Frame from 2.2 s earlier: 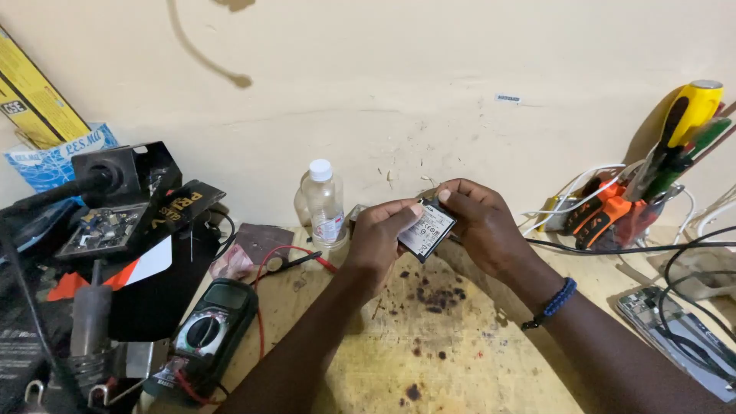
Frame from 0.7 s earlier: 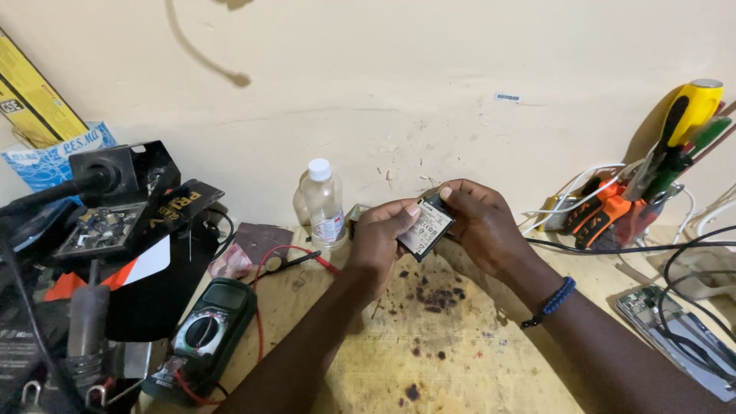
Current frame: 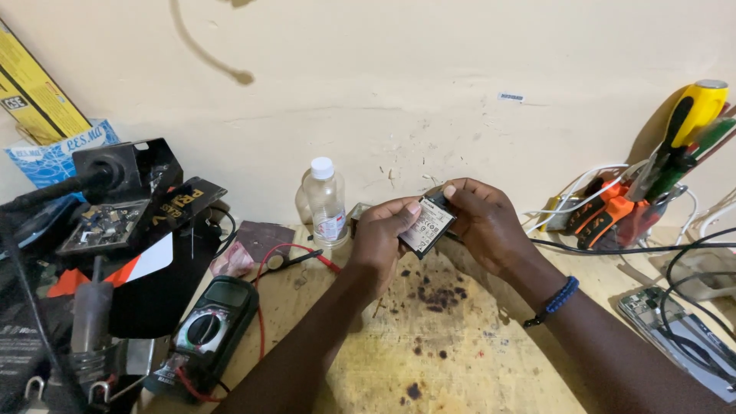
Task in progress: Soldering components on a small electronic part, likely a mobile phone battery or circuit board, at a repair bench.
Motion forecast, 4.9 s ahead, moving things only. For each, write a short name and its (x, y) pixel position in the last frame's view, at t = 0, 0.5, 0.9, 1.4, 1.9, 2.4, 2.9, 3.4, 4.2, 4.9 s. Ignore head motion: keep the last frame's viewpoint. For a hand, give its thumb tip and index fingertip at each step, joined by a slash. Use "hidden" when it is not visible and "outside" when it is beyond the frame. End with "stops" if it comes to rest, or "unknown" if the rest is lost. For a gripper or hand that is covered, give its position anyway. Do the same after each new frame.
phone battery with white label: (427, 227) (420, 223) (419, 225) (424, 229) (425, 228) (427, 229) (379, 197) (372, 193) (402, 212) (414, 221)
left hand: (417, 206)/(424, 199) (412, 201)/(420, 195) (415, 199)/(421, 194) (418, 209)/(426, 200) (418, 208)/(429, 198) (423, 210)/(431, 196) (366, 176)/(378, 163) (356, 171)/(368, 157) (389, 190)/(402, 182) (409, 201)/(417, 190)
right hand: (443, 188)/(435, 193) (438, 189)/(432, 192) (441, 198)/(429, 197) (437, 198)/(431, 201) (439, 195)/(432, 196) (442, 195)/(435, 192) (428, 204)/(426, 205) (390, 213)/(391, 206) (420, 209)/(411, 200) (424, 204)/(423, 200)

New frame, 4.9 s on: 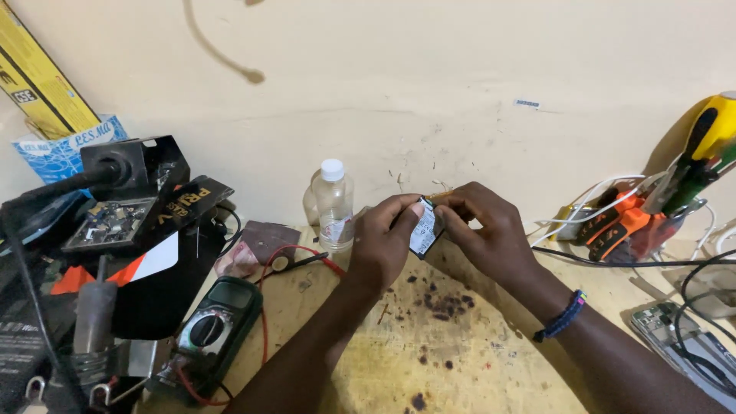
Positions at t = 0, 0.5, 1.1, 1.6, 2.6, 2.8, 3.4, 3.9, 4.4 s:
left hand: (420, 205)/(427, 194) (420, 202)/(429, 190) (426, 188)/(433, 184) (423, 197)/(421, 185) (438, 207)/(428, 182) (436, 207)/(424, 181) (437, 220)/(428, 192) stops
right hand: (435, 209)/(434, 205) (449, 203)/(444, 202) (447, 201)/(436, 208) (449, 196)/(434, 205) (449, 195)/(433, 198) (442, 204)/(432, 197) (443, 204)/(437, 205) (443, 209)/(440, 211) (446, 210)/(442, 211)

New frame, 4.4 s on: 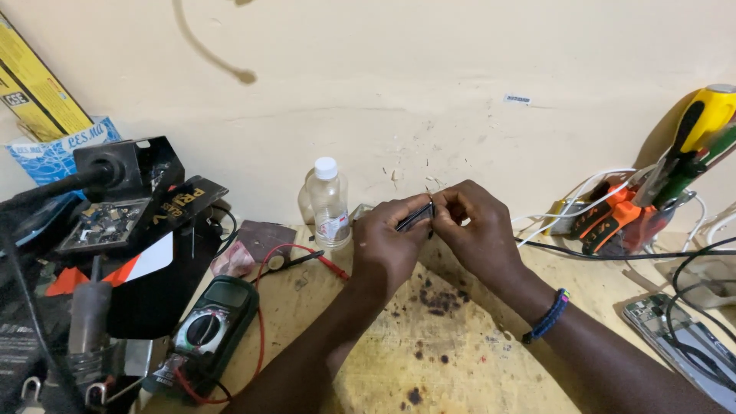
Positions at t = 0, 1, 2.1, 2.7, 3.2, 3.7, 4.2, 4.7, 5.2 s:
phone battery with white label: (414, 217) (412, 216) (415, 231) (395, 218) (376, 200) (376, 200) (403, 219) (417, 232) (421, 292)
left hand: (431, 222)/(428, 195) (428, 220)/(424, 193) (427, 231)/(428, 200) (408, 219)/(402, 190) (387, 193)/(378, 167) (386, 196)/(378, 169) (420, 220)/(412, 188) (435, 229)/(428, 199) (439, 286)/(441, 269)
right hand: (439, 206)/(435, 208) (435, 212)/(429, 210) (445, 218)/(438, 220) (444, 221)/(448, 218) (388, 222)/(397, 216) (388, 237)/(385, 225) (449, 198)/(440, 195) (444, 214)/(434, 216) (465, 211)/(459, 214)

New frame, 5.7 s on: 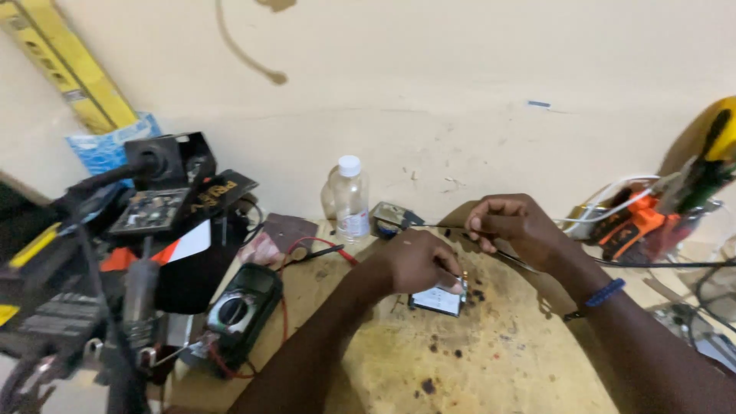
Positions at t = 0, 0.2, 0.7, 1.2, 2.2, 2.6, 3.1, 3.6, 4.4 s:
phone battery with white label: (437, 297) (434, 301) (439, 295) (432, 300) (429, 299) (422, 298) stops
black corded soldering iron: (115, 176) (115, 176) (115, 176) (108, 172) (507, 159) (503, 207) (498, 214) (495, 220) (497, 233)
left hand: (460, 289)/(463, 282) (455, 286)/(457, 289) (443, 254)/(421, 257) (423, 245)/(412, 245) (417, 275)/(416, 262) (428, 317)/(417, 288) (385, 289)/(392, 280) (378, 309)/(380, 287) (366, 315)/(362, 289)
right hand: (472, 222)/(467, 227) (458, 208)/(461, 223) (195, 155)/(160, 121) (127, 171)/(113, 155) (511, 154)/(512, 152) (503, 196)/(501, 198) (473, 206)/(496, 204) (470, 209)/(484, 210) (479, 216)/(497, 221)

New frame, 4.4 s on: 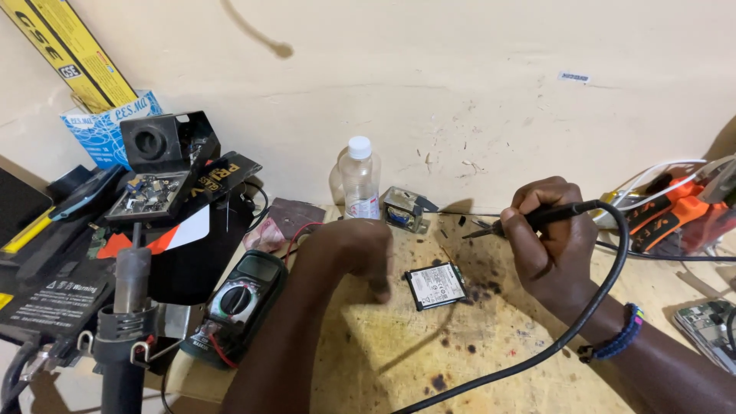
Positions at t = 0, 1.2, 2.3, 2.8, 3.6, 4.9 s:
black corded soldering iron: (527, 222) (522, 230) (519, 235) (534, 231) (506, 227) (557, 212)
metal tweezers: (486, 227) (486, 227) (486, 227) hidden hidden (441, 196)
left hand: (381, 305)/(376, 278) (440, 245)/(436, 257) (431, 182)/(429, 192) (453, 190)/(456, 195) (461, 208)/(460, 217) (437, 192)/(438, 188)
right hand: (507, 204)/(527, 209) (499, 221)/(516, 221) (495, 226)/(512, 231) (502, 219)/(519, 228) (479, 251)/(484, 258) (537, 193)/(558, 203)

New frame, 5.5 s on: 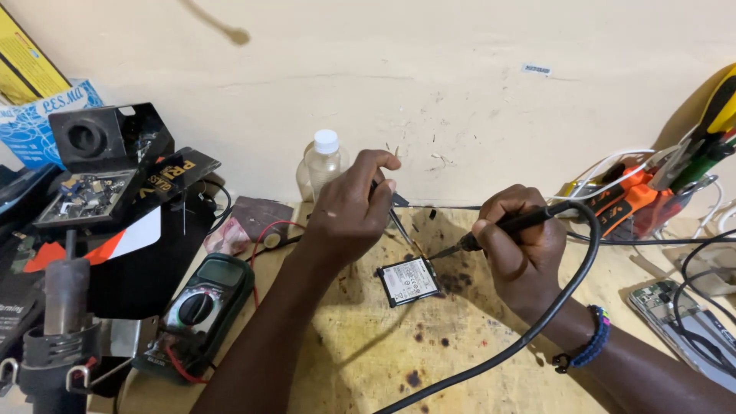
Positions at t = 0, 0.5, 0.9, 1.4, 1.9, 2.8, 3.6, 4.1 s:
metal tweezers: (393, 217) (398, 227) (402, 216) (409, 226) (406, 217) (408, 221) (411, 218) (414, 220)
left hand: (386, 184)/(395, 168) (393, 200)/(400, 171) (402, 197)/(404, 210) (411, 218)/(412, 211) (415, 211)/(412, 199) (406, 226)/(415, 197) (419, 242)/(420, 207) (424, 248)/(426, 209)

